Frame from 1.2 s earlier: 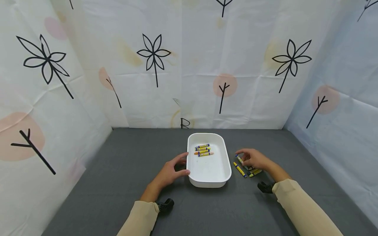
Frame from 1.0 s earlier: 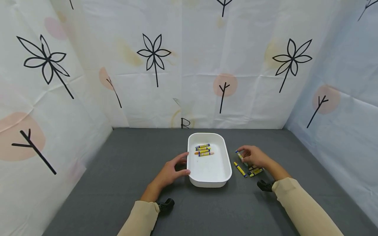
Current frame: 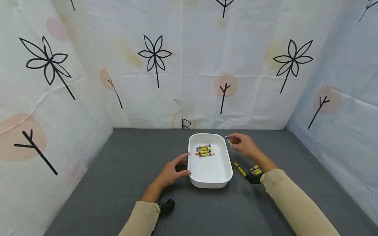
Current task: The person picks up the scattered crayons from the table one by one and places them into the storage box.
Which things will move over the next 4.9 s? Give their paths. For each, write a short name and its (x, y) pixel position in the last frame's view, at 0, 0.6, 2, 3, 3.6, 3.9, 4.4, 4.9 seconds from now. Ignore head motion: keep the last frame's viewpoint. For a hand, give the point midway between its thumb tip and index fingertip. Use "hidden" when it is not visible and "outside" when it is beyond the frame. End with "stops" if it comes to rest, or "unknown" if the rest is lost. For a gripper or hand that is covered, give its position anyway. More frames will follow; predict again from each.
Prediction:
teal crayon in yellow wrapper: (230, 142) (219, 140) (205, 151) (207, 159) stops
right hand: (229, 143) (219, 141) (205, 153) (206, 152) (218, 147) (226, 147) (232, 154) (233, 162)

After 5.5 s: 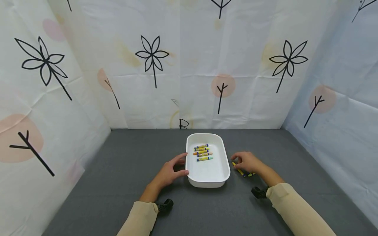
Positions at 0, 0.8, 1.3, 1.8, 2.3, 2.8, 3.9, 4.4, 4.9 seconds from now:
yellow crayon in yellow wrapper: (239, 169) (236, 160) (232, 149) (227, 145) (219, 142) (210, 147) (203, 157) stops
right hand: (232, 165) (233, 156) (233, 146) (227, 143) (216, 140) (206, 146) (202, 151) (209, 145) (223, 147)

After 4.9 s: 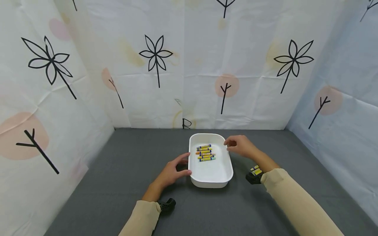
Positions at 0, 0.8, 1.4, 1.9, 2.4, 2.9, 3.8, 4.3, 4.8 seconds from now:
peach crayon in yellow wrapper: (255, 168) (255, 168) (255, 168) (256, 167) (257, 167) (256, 164) (244, 149) (235, 143) (223, 141)
right hand: (226, 148) (243, 159) (252, 165) (257, 167) (259, 169) (257, 165) (244, 149) (234, 143) (221, 143)

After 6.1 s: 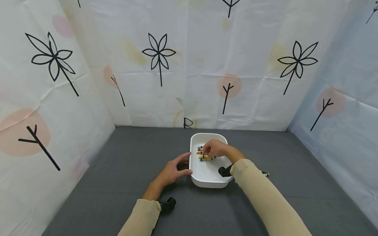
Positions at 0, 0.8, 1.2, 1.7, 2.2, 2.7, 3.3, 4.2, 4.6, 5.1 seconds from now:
peach crayon in yellow wrapper: (207, 156) (208, 172) stops
dark blue crayon in yellow wrapper: (256, 171) (256, 171) (256, 171) (256, 171) (256, 171) (256, 171) (255, 171) (248, 157) (247, 151) (237, 147)
right hand: (206, 157) (206, 151) (213, 145) (228, 148) (239, 156) (248, 167) (252, 172) (247, 157) (245, 148) (234, 142)

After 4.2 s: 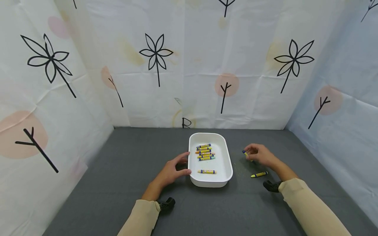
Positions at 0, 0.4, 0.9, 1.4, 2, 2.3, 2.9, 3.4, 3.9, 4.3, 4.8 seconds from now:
dark blue crayon in yellow wrapper: (247, 156) (245, 150) (236, 146) (222, 142) (210, 147) (208, 153) (207, 165) stops
right hand: (245, 155) (243, 147) (233, 141) (218, 138) (205, 145) (202, 153) (203, 155) (208, 148) (222, 148) (231, 153) (240, 159)

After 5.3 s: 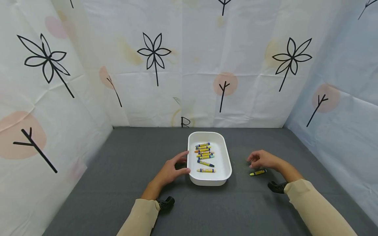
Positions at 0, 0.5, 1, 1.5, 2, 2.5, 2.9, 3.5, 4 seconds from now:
lime crayon in yellow wrapper: (258, 172) (259, 174) (258, 173) (249, 163) (243, 155) (233, 144) (223, 143) (210, 146) (206, 151)
right hand: (249, 166) (255, 174) (254, 174) (245, 161) (241, 150) (231, 140) (221, 138) (206, 142) (202, 152)

